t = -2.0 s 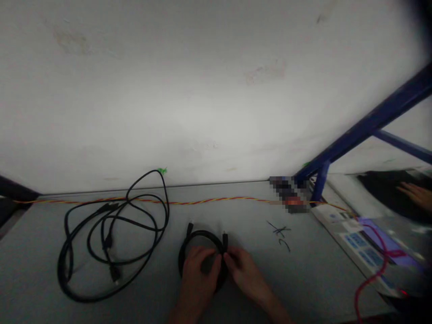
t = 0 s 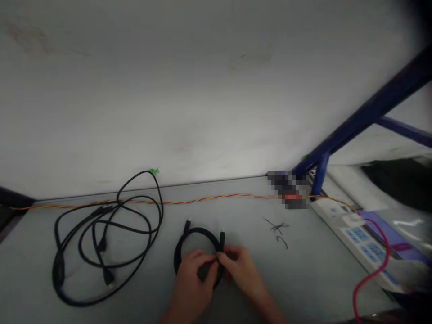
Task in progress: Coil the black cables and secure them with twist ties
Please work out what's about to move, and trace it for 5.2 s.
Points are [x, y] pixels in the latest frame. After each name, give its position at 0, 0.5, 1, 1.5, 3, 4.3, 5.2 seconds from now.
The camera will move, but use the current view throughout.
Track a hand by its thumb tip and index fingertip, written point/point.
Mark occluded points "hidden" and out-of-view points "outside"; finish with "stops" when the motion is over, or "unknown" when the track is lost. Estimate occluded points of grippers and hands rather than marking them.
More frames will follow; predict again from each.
small coiled black cable: [199, 258] [197, 261] [198, 261] [199, 260] [200, 253] [197, 246] [196, 246]
left hand: [214, 262]/[219, 262] [217, 271]/[222, 269] [218, 274]/[222, 269] [219, 275]/[224, 271] [207, 254]/[211, 248] [209, 245]/[216, 235] [210, 239]/[219, 239]

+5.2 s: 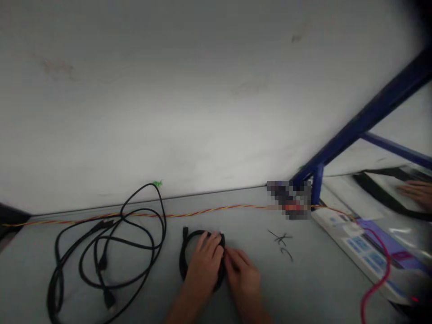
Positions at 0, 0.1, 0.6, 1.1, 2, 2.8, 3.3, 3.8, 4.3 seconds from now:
small coiled black cable: [202, 261] [202, 262] [213, 271] [215, 273] [214, 273] [212, 268] [214, 269] stops
left hand: [215, 253]/[225, 253] [217, 250]/[225, 252] [212, 239]/[217, 244] [204, 240]/[209, 242] [204, 247]/[211, 242] [204, 240]/[212, 238] [206, 239]/[213, 237] [206, 240]/[210, 243] [205, 240]/[211, 244]
right hand: [227, 254]/[221, 250] [227, 255]/[221, 250] [222, 239]/[218, 240] [218, 246]/[211, 242] [214, 249]/[210, 247] [214, 247]/[208, 242] [214, 243]/[210, 241] stops

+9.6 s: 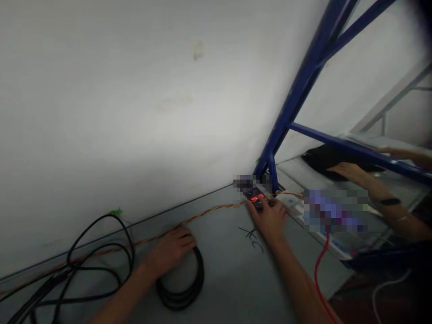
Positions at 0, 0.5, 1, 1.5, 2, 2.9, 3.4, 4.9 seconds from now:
small coiled black cable: [180, 274] [184, 265] [188, 257] [192, 249] stops
smartphone: [252, 193] [252, 193] [254, 193] [252, 195] [253, 200] [261, 209] [273, 221] hidden
right hand: [251, 203]/[260, 198] [251, 204]/[260, 197] [255, 205]/[268, 197] [254, 206]/[261, 198] [255, 209]/[265, 198] [263, 219]/[270, 208] [277, 234]/[288, 217] unknown

